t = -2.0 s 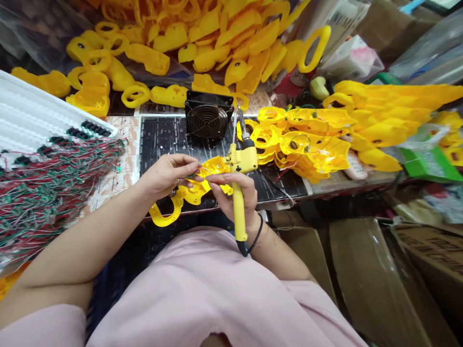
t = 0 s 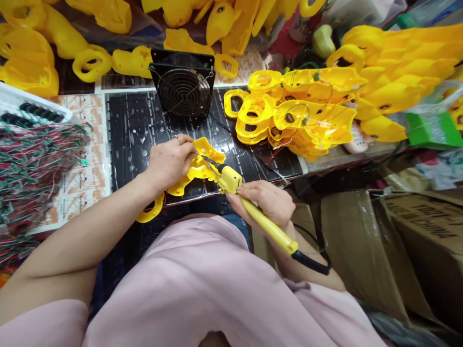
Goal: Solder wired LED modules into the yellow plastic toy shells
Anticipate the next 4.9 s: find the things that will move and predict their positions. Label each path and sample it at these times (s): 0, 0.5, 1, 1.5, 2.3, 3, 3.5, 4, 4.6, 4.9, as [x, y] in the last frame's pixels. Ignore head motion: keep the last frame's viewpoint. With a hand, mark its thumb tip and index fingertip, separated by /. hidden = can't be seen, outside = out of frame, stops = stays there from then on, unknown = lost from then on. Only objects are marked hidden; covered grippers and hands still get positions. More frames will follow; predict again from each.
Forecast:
yellow soldering gun: [231, 180] [247, 176] [252, 175] [232, 179] [257, 171] [414, 131] [433, 88] [277, 134] [252, 148] [217, 164]
yellow plastic toy shell: [184, 174] [184, 174] [184, 173] [182, 174] [182, 174] [272, 112] [302, 97] stops
yellow plastic toy shell: [30, 66] [30, 66] [30, 66] [30, 66] [30, 66] [30, 66] [30, 66] [20, 47] [165, 173] [176, 171]
wired LED module: [197, 154] [197, 153] [193, 157] [193, 159] [193, 156] [296, 101] hidden hidden hidden hidden
left hand: [192, 153]/[194, 153] [191, 153]/[193, 154] [191, 153]/[192, 157] [187, 159]/[189, 162] [188, 160]/[188, 162] [146, 132]/[147, 119] [122, 136]/[128, 140] [59, 71]/[40, 67] [203, 197]/[199, 199] [149, 182]/[158, 181]
right hand: [228, 192]/[236, 197] [243, 189]/[253, 192] [251, 187]/[265, 169] [232, 192]/[243, 193] [243, 202]/[268, 166] [313, 144]/[336, 137] [321, 127]/[363, 104] [240, 154]/[246, 141] [220, 171]/[223, 163] [192, 197]/[196, 178]

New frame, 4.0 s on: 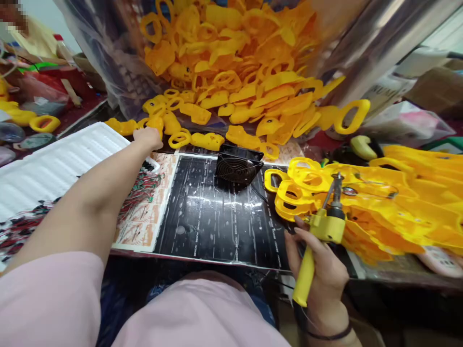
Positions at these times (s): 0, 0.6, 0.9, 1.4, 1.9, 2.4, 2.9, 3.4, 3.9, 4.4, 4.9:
yellow soldering gun: [327, 228] [299, 234] [261, 235] [267, 224] [268, 225] [270, 227] [250, 210] [274, 212] [280, 215] [265, 216] [264, 216]
yellow plastic toy shell: [154, 125] [206, 225] [214, 231] [215, 224] [215, 224] [215, 224] [206, 235] [224, 231] [227, 233] stops
wired LED module: hidden hidden hidden hidden hidden [52, 162] [216, 216] [232, 216] [236, 220] [235, 223] [231, 235]
left hand: [167, 139]/[158, 135] [238, 261]/[233, 262] [197, 229]/[203, 230] [96, 195]/[99, 196] [107, 181]/[101, 183] [36, 141]/[36, 141] [206, 213]/[206, 215] [235, 221]/[228, 214] [245, 234]/[226, 220] [243, 235]/[230, 221] [241, 237]/[225, 227]
right hand: [284, 231]/[294, 225] [261, 241]/[268, 237] [228, 258]/[238, 241] [238, 239]/[245, 228] [240, 238]/[246, 229] [241, 239]/[247, 232] [218, 232]/[223, 227] [239, 226]/[251, 220] [242, 228]/[258, 221] [235, 236]/[244, 228] [234, 237]/[243, 228]

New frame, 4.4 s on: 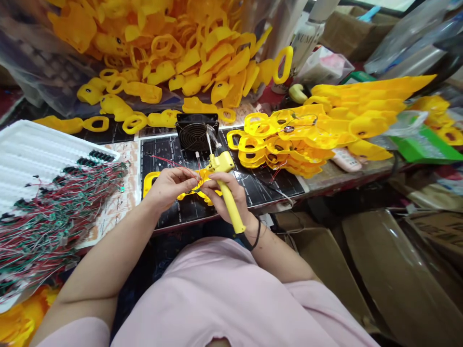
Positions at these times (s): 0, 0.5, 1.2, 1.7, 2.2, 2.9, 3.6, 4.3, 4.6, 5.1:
yellow soldering gun: [222, 164] [223, 165] [268, 182] [236, 197] [240, 198] [241, 191] [229, 198] [236, 195] [244, 191] [248, 179]
yellow plastic toy shell: [190, 184] [192, 184] [195, 185] [194, 186] [195, 185] [196, 180] [196, 182] [197, 183] [198, 182] [203, 175]
wired LED module: [200, 178] [199, 190] [206, 183] [208, 183] [210, 182] [204, 181] [205, 184] [205, 184] [206, 183] [218, 185]
left hand: [205, 182]/[197, 180] [204, 185]/[194, 186] [204, 181]/[204, 184] [207, 182]/[204, 184] [207, 182]/[206, 185] [204, 177]/[203, 179] [204, 180]/[204, 182] [203, 180]/[205, 185] [203, 180]/[204, 185] [179, 166]/[177, 155]
right hand: [204, 190]/[208, 179] [204, 192]/[208, 181] [264, 213]/[267, 180] [232, 209]/[240, 209] [236, 208]/[244, 211] [239, 202]/[249, 180] [226, 210]/[236, 213] [233, 209]/[242, 206] [231, 222]/[243, 184] [223, 199]/[225, 190]

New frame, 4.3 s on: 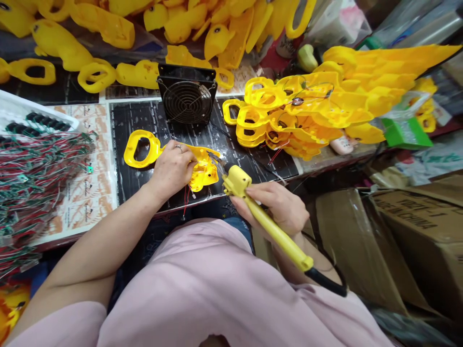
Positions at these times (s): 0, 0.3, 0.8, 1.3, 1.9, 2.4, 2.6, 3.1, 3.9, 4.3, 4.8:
yellow soldering gun: [237, 181] [251, 178] [247, 160] [439, 42] [363, 132] [266, 155] [216, 171] [214, 171] [211, 152] [204, 136] [222, 140]
yellow plastic toy shell: [184, 163] [186, 162] [194, 155] [321, 80] [308, 83] stops
yellow plastic toy shell: [64, 49] [64, 49] [64, 49] [64, 49] [49, 41] [59, 96] [161, 178] [168, 182] [148, 183] [168, 174] [172, 169]
wired LED module: [195, 165] [196, 164] [213, 167] [339, 83] hidden hidden hidden hidden hidden hidden hidden
wired LED module: hidden hidden hidden hidden hidden hidden hidden outside [110, 158] [182, 153] [186, 156]
left hand: [193, 159]/[194, 165] [193, 160]/[193, 166] [163, 141]/[159, 126] [182, 148]/[194, 141] [105, 86]/[92, 66] outside [113, 195]/[106, 177] outside [102, 152]/[109, 158] [172, 153]/[177, 147] [192, 160]/[193, 162]
right hand: [233, 197]/[246, 194] [233, 214]/[251, 169] [217, 183]/[220, 173] [374, 73]/[379, 68] [288, 153]/[304, 149] [220, 186]/[233, 171] [193, 202]/[195, 188] [193, 191]/[196, 184] [186, 184]/[184, 177] [181, 168]/[180, 161] [193, 167]/[201, 157]

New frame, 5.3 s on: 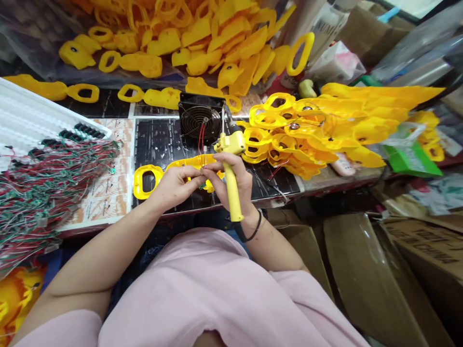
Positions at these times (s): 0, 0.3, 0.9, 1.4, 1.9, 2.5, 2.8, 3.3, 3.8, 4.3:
yellow soldering gun: [231, 145] [242, 146] [238, 151] [230, 161] [240, 159] [249, 155] [259, 158] [262, 176] [237, 186] [232, 184]
wired LED module: [203, 166] [200, 167] [210, 185] [205, 183] [207, 180] [195, 165] [184, 147] [201, 167] [204, 169] [205, 168]
left hand: [213, 179]/[209, 185] [204, 172]/[204, 170] [197, 182]/[207, 182] [190, 178]/[203, 180] [211, 184]/[208, 182] [203, 161]/[186, 163] [197, 148]/[182, 148] [195, 169]/[196, 170] [200, 168]/[199, 170] [202, 168]/[200, 168]
right hand: [206, 169]/[213, 159] [214, 166]/[226, 156] [213, 174]/[222, 163] [211, 186]/[210, 178] [213, 182]/[220, 172] [219, 178]/[222, 167] [232, 176]/[237, 166] [264, 201]/[284, 162] [234, 196]/[243, 190] [228, 194]/[237, 200]

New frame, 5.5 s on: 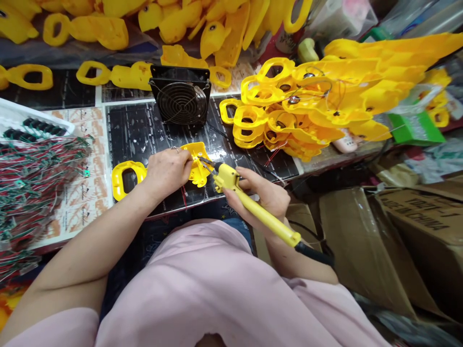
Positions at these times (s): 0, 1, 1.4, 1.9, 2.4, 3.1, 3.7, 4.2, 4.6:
yellow soldering gun: [226, 178] [236, 175] [236, 174] [236, 174] [238, 175] [234, 177] [222, 179] [237, 175] [246, 171]
wired LED module: [192, 161] [192, 160] [192, 160] [190, 161] [188, 171] [191, 163] stops
right hand: [225, 186]/[233, 174] [234, 184]/[246, 168] [234, 183]/[245, 164] [234, 183]/[244, 166] [238, 185]/[246, 167] [233, 188]/[244, 169] [220, 191]/[230, 197] [234, 186]/[245, 179] [239, 205]/[257, 159]

